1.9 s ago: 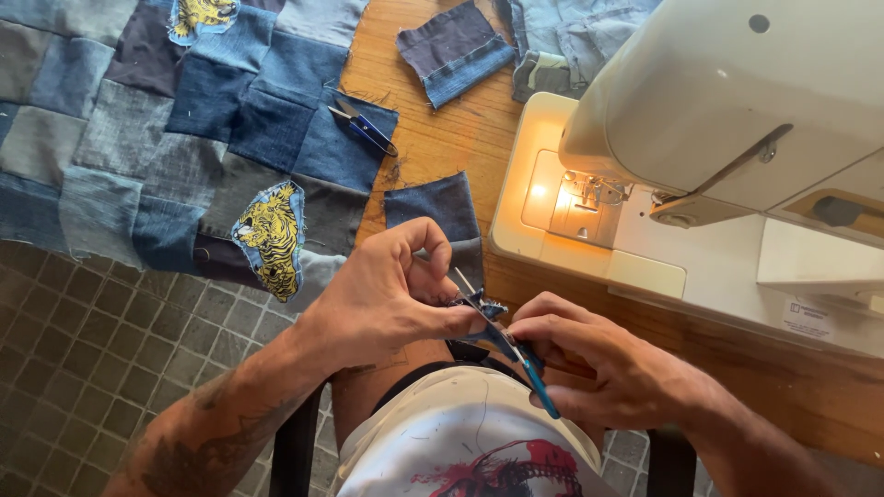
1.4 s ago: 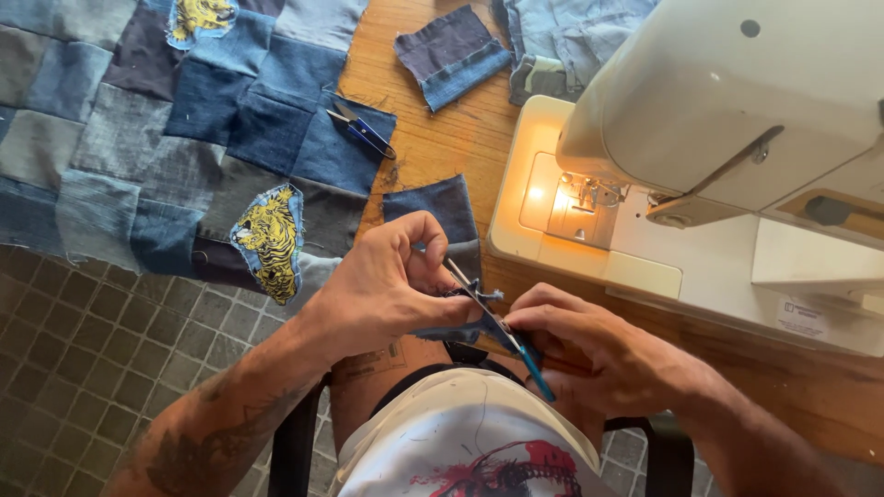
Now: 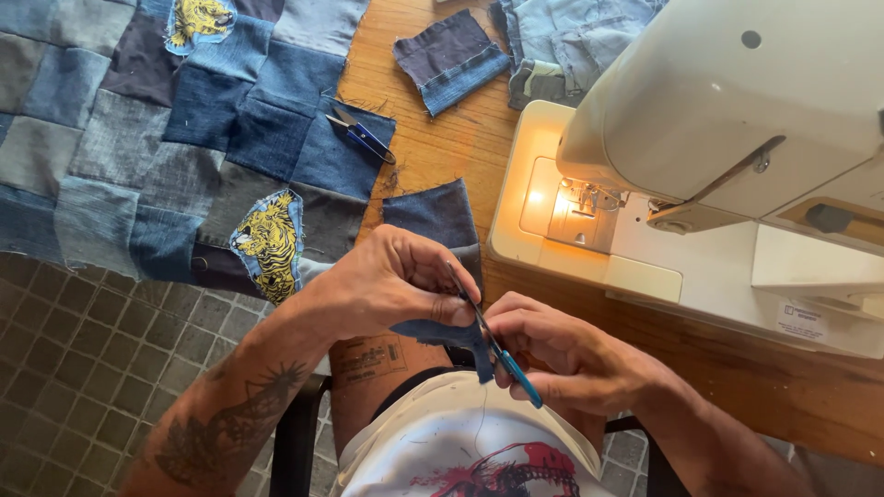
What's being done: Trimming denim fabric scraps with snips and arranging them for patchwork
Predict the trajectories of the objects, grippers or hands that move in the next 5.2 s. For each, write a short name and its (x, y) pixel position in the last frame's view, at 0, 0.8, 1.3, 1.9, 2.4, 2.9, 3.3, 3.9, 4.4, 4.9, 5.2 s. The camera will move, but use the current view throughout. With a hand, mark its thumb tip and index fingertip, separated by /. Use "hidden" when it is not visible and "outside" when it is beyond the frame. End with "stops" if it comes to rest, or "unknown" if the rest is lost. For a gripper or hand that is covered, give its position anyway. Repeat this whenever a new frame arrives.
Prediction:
blue-handled scissors: (493, 345) (563, 320) (577, 324) (577, 324) (577, 324) (577, 324) (577, 324) (577, 324) (577, 324) (577, 324) hidden
frayed blue denim square: (439, 329) (403, 255) (365, 233) (313, 196) (271, 228) (254, 175) (277, 185) (253, 179) stops
navy and grey two-patch denim piece: (439, 228) (439, 228) (439, 228) (439, 228) (439, 228) (439, 228) (439, 228) (439, 228) (373, 234) (367, 301) (355, 308)
thin denim strip: (483, 360) (446, 292) (446, 292) (446, 292) (446, 292) (446, 292) (446, 292) (447, 299) (488, 272) (507, 291) (507, 291)
left hand: (468, 317)/(478, 302) (396, 207)/(390, 161) (364, 181)/(357, 120) (276, 109)/(270, 112) (267, 190)/(255, 161) (241, 138)/(231, 136) (274, 187)/(264, 132) (432, 231)/(416, 193) (355, 225)/(356, 189) (388, 306)/(381, 300) (375, 296)/(377, 298)
right hand: (516, 389)/(474, 344) (606, 356)/(583, 336) unknown

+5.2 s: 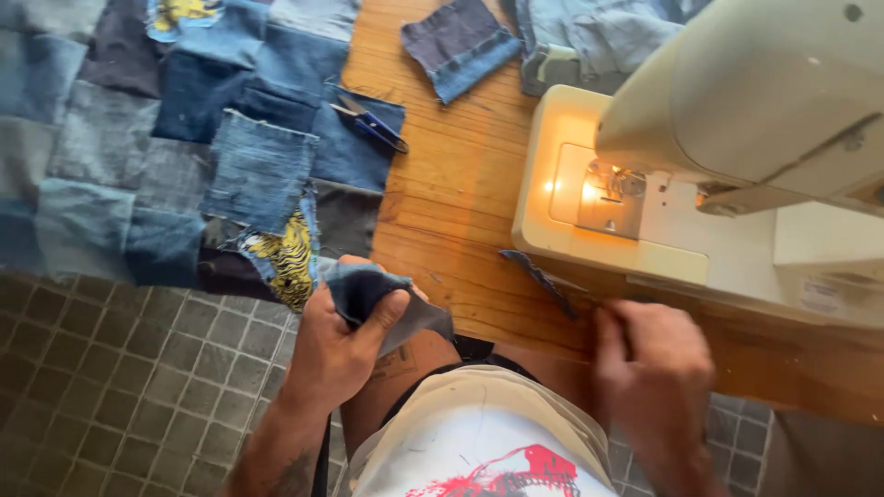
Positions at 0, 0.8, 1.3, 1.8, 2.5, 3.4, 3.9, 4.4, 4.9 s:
dark blue thread snips: (370, 124) (359, 107) (390, 190) (449, 256) (471, 260) (448, 299) (455, 286) (465, 261) (434, 303)
navy and grey two-patch denim piece: (388, 304) (352, 338) (364, 313) (375, 303) (380, 305) (417, 277) (416, 303) (401, 288) (381, 264)
left hand: (405, 290)/(405, 292) (384, 325)/(382, 322) (383, 284)/(379, 290) (395, 271)/(390, 302) (413, 299)/(403, 292) (414, 301)/(416, 280) (428, 315)/(415, 317) (417, 305)/(405, 272) (405, 301)/(388, 266)
right hand: (597, 316)/(602, 306) (397, 125)/(391, 128) (412, 201)/(406, 196) (413, 278)/(411, 276) (435, 279)/(437, 270) (458, 290)/(436, 283) (439, 299)/(422, 284) (453, 279)/(450, 256) (441, 322)/(436, 279)

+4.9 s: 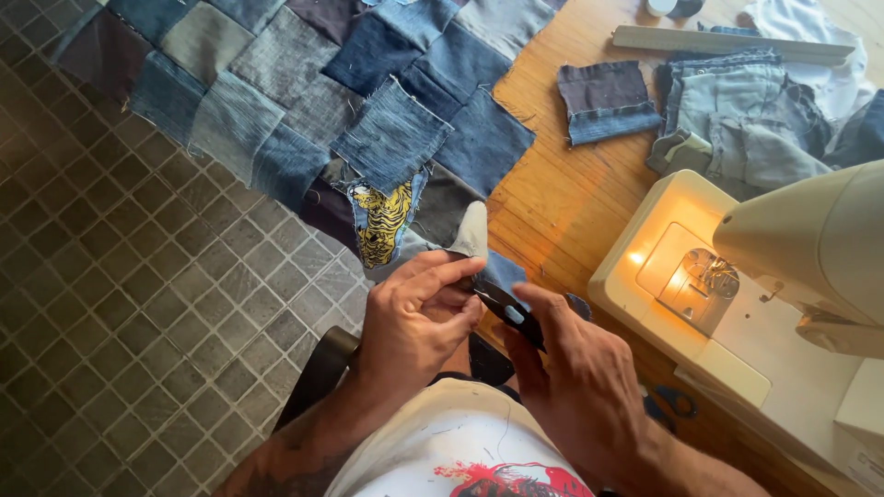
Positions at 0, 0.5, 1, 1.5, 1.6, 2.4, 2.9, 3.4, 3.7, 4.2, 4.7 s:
dark blue thread snips: (510, 311) (511, 314) (509, 317) (514, 322) (513, 324) (503, 309) (501, 310) (507, 312) (506, 310) (544, 320) (542, 309)
navy and grey two-patch denim piece: (479, 257) (485, 257) (489, 259) (488, 258) (488, 256) (488, 257) (487, 258) (487, 258) (488, 257) (483, 261) (478, 276)
left hand: (479, 298)/(480, 262) (483, 302)/(489, 270) (491, 311)/(495, 277) (479, 307)/(490, 272) (483, 307)/(489, 272) (484, 308)/(491, 272) (484, 308)/(491, 272) (488, 306)/(489, 267) (491, 311)/(492, 272) (486, 299)/(477, 258) (486, 300)/(485, 282)
right hand: (504, 331)/(518, 291) (501, 327)/(515, 305) (502, 325)/(512, 319) (497, 337)/(521, 313) (495, 340)/(520, 313) (495, 324)/(514, 310) (496, 326)/(511, 318) (495, 326)/(515, 312) (495, 324)/(514, 314) (491, 335)/(521, 288) (520, 309)/(518, 298)

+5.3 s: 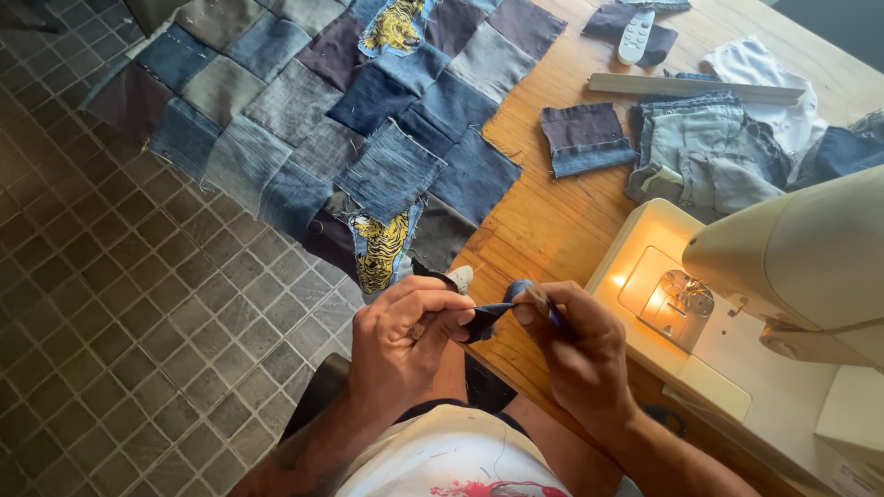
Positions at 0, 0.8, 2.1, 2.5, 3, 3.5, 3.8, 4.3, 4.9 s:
dark blue thread snips: (548, 309) (511, 341) (506, 331) (508, 332) (510, 330) (508, 330) (512, 332) stops
navy and grey two-patch denim piece: (483, 306) (455, 270) (460, 269) (460, 269) (461, 272) (461, 270) (462, 273) (469, 275) (469, 278)
left hand: (469, 309)/(469, 303) (473, 316)/(460, 283) (480, 320)/(474, 289) (483, 319)/(472, 289) (485, 320)/(475, 291) (484, 320)/(475, 291) (486, 323)/(473, 292) (488, 323)/(472, 287) (487, 325)/(471, 282)
right hand: (521, 313)/(521, 310) (494, 349)/(503, 313) (496, 338)/(507, 313) stops

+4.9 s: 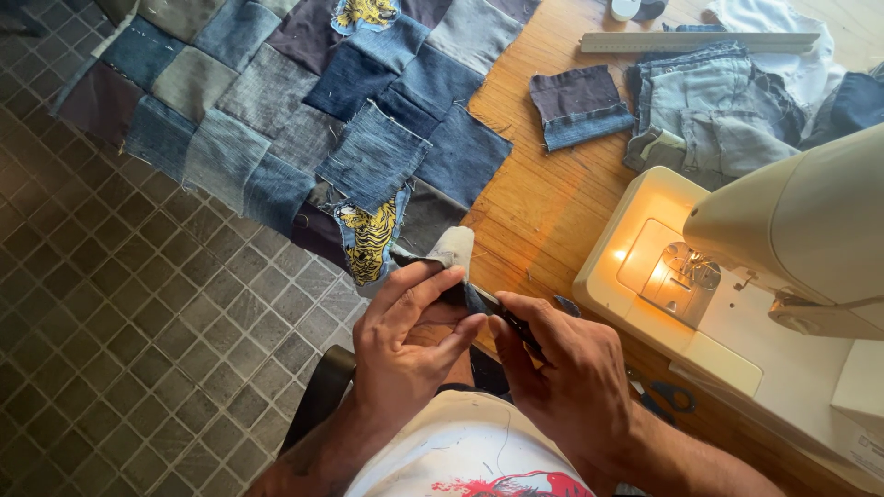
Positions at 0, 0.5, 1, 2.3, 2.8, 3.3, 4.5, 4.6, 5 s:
dark blue thread snips: (511, 323) (512, 323) (534, 305) (519, 308) (509, 314) (512, 323) (499, 319) stops
navy and grey two-patch denim piece: (457, 266) (460, 269) (459, 277) (470, 251) (471, 265) (460, 262) stops
left hand: (480, 313)/(458, 271) (482, 317)/(461, 271) (491, 333)/(466, 263) (491, 322)/(477, 266) (477, 299)/(465, 271) (478, 306)/(465, 264) (481, 316)/(467, 267) stops
right hand: (493, 325)/(499, 302) (497, 324)/(500, 302) (515, 312)/(526, 289) (492, 312)/(504, 327) (486, 319)/(506, 332) (493, 329)/(507, 305) (483, 325)/(502, 318) stops

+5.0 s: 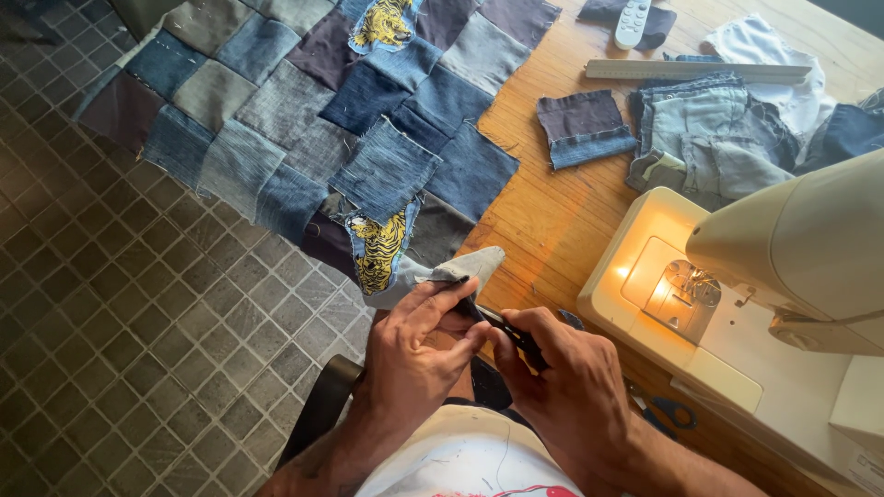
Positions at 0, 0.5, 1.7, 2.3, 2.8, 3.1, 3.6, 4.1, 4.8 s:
dark blue thread snips: (508, 333) (511, 335) (515, 335) (524, 333) (529, 320) (541, 311) (548, 298) (524, 311) (507, 330)
navy and grey two-patch denim piece: (467, 277) (468, 278) (473, 284) (472, 281) (472, 289) (472, 288) (504, 281) (505, 300) (477, 264)
left hand: (487, 325)/(474, 277) (488, 326)/(475, 280) (490, 333)/(480, 276) (491, 335)/(466, 254) (493, 336)/(490, 302) (499, 349)/(493, 297) (509, 365)/(503, 338) (499, 362)/(507, 315) (487, 332)/(476, 275)
right hand: (492, 335)/(508, 330) (493, 337)/(508, 335) (499, 336)/(511, 332) (501, 336)/(518, 313) (509, 325)/(525, 306) (509, 315)/(532, 306) (518, 302)/(543, 328) (506, 320)/(521, 309) (494, 332)/(504, 314)

